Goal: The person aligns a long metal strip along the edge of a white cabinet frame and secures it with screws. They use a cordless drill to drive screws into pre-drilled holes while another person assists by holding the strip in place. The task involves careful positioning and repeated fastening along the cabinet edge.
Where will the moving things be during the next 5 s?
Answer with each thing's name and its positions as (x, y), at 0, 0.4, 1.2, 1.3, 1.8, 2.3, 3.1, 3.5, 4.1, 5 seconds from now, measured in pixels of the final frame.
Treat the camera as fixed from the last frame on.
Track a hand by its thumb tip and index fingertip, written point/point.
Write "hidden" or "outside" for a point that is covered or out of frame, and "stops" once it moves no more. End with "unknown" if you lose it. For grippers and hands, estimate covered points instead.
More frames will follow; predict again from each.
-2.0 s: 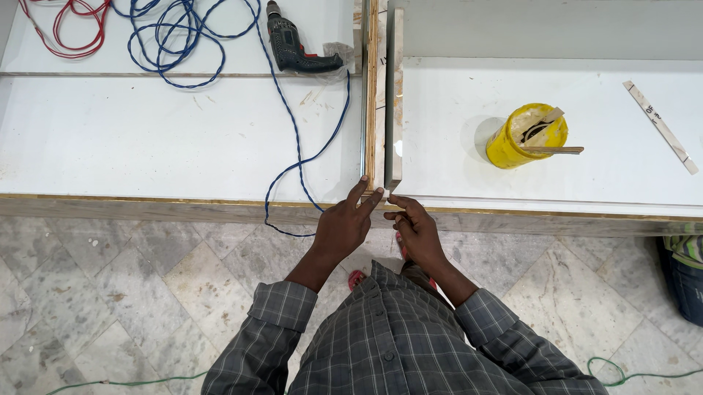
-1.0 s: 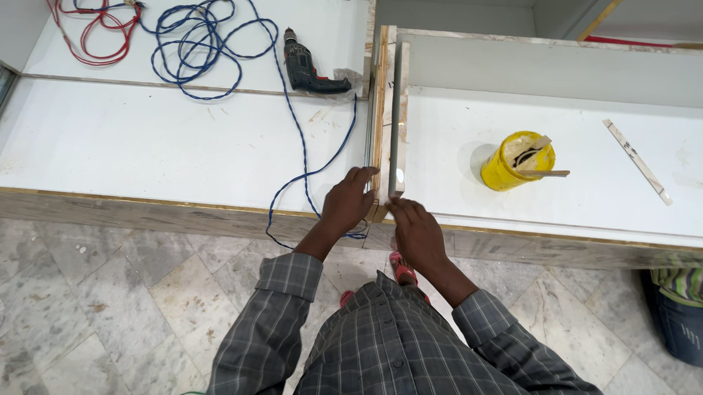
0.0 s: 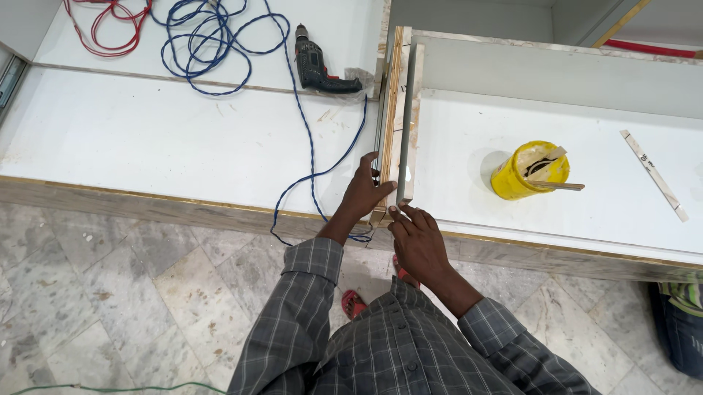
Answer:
marble-patterned edge strip with black marks: (400, 118) (398, 117) (400, 115) (399, 115) (397, 116) (397, 119) (387, 113) (387, 113) (384, 116) (392, 117)
left hand: (396, 185)/(374, 154) (397, 158)/(373, 137) (395, 179)/(368, 152) (394, 185)/(365, 157) (399, 153)/(367, 123) (401, 142)/(376, 110) (399, 99)/(378, 52) (399, 103)/(379, 58) (397, 83)/(378, 36) (401, 55)/(394, 39)
right hand: (397, 234)/(394, 228) (399, 235)/(394, 228) (399, 233)/(395, 226) (399, 232)/(395, 225) (397, 240)/(396, 231) (395, 200)/(390, 189) (379, 165)/(381, 160) (384, 141)/(385, 136) (387, 125)/(388, 119) (387, 128)/(389, 122)

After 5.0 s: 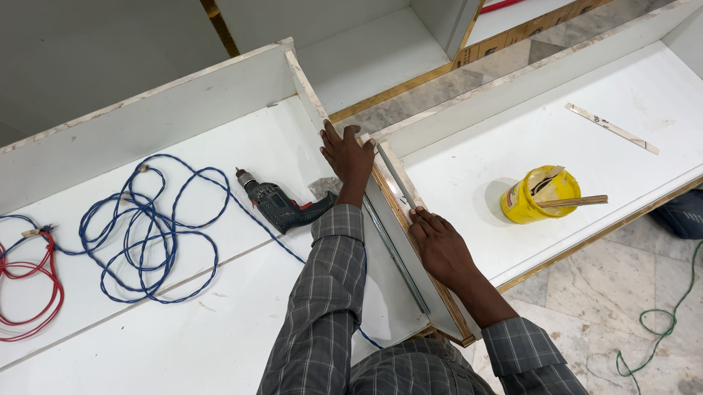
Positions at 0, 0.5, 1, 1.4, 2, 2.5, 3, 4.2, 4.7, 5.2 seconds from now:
left hand: (373, 143)/(358, 130) (364, 135)/(364, 134) (357, 135)/(357, 136) (360, 140)/(366, 129) (362, 142)/(361, 128) (363, 139)/(361, 131) (363, 139)/(362, 131) (359, 137)/(361, 132) (366, 137)/(362, 132) (366, 137)/(362, 132)

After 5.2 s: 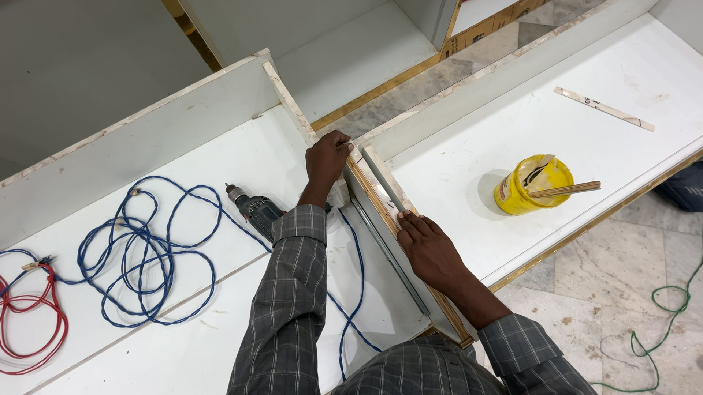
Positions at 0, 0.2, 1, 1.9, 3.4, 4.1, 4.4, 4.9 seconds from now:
marble-patterned edge strip with black marks: (395, 216) (396, 216) (395, 216) (396, 216) (395, 219) (408, 231) stops
left hand: (352, 145)/(348, 141) (352, 145)/(348, 140) (351, 146)/(347, 141) (343, 144)/(345, 141) (370, 143)/(363, 138) (373, 174)/(373, 170) (386, 196)/(383, 188) (388, 199)/(384, 189)
right hand: (404, 241)/(406, 239) (405, 241)/(406, 239) (405, 240)/(406, 238) (405, 243)/(407, 240) (402, 242)/(405, 241) (438, 240)/(431, 228) (443, 265)/(444, 256) (471, 310)/(475, 305)

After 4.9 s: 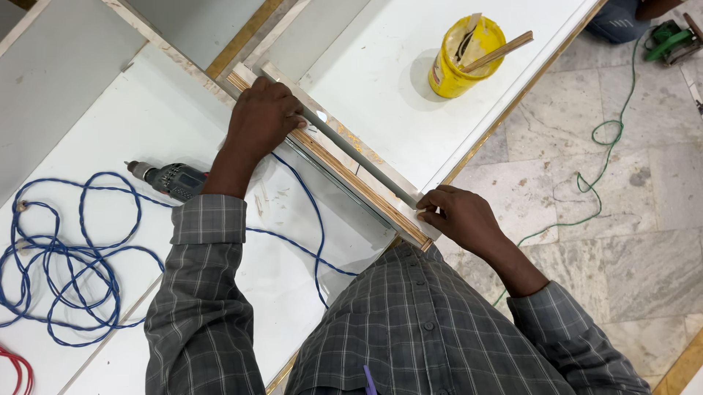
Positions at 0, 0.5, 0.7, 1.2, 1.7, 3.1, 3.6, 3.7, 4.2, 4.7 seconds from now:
marble-patterned edge strip with black marks: (333, 150) (328, 146) (328, 146) (329, 148) (335, 148) (342, 132) (335, 133) (337, 135) (340, 142) (347, 146)
left hand: (305, 123)/(297, 113) (301, 122)/(294, 112) (300, 121)/(293, 112) (301, 123)/(294, 114) (288, 111)/(280, 89) (286, 83)/(261, 51) (318, 111)/(276, 70) (319, 115)/(277, 71) (322, 119)/(282, 74) (329, 122)/(290, 76)
right hand: (420, 216)/(423, 210) (424, 233)/(425, 223) (425, 232)/(425, 225) (427, 231)/(428, 224) (427, 221)/(413, 196) (341, 142)/(332, 122) (343, 137)/(324, 118) (351, 136)/(327, 122) (385, 167)/(357, 153) (414, 189)/(384, 177)

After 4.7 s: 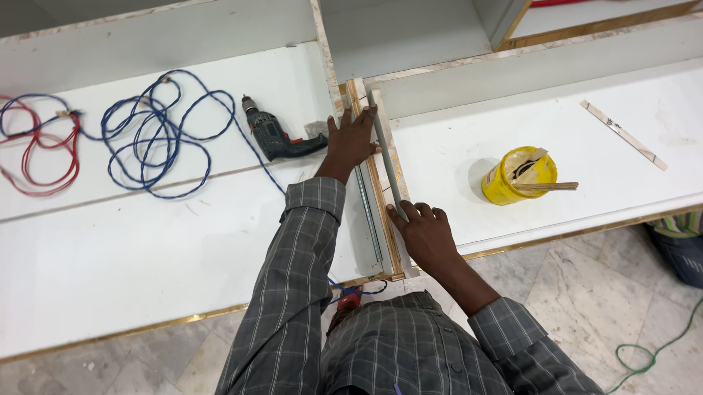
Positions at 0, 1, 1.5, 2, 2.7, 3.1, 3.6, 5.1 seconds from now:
left hand: (380, 151)/(373, 107) (400, 264)/(402, 257) (373, 176)/(376, 164) (367, 193)/(378, 185) (369, 159)/(379, 133) (375, 183)/(382, 160) (382, 265)/(383, 245) (386, 195)/(342, 179)
right hand: (409, 229)/(392, 205) (440, 221)/(431, 209) (429, 221)/(412, 203) (415, 204)/(394, 186) (417, 204)/(396, 185) (419, 198)/(397, 183) (369, 155)/(392, 139) (396, 257)/(415, 214)

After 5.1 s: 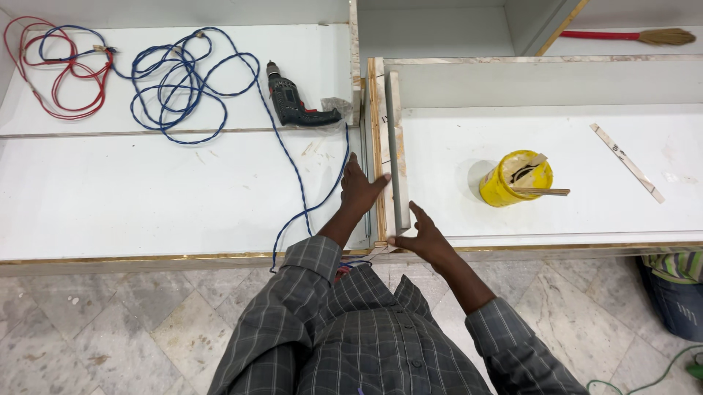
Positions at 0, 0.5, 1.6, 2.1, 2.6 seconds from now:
left hand: (389, 178)/(350, 158) (393, 245)/(354, 207) (370, 246)/(358, 222) (373, 251)/(385, 260) (325, 312)/(336, 297)
right hand: (388, 237)/(414, 202) (389, 202)/(414, 178) (398, 249)/(420, 218) (420, 272)/(414, 277) (351, 300)/(345, 284)

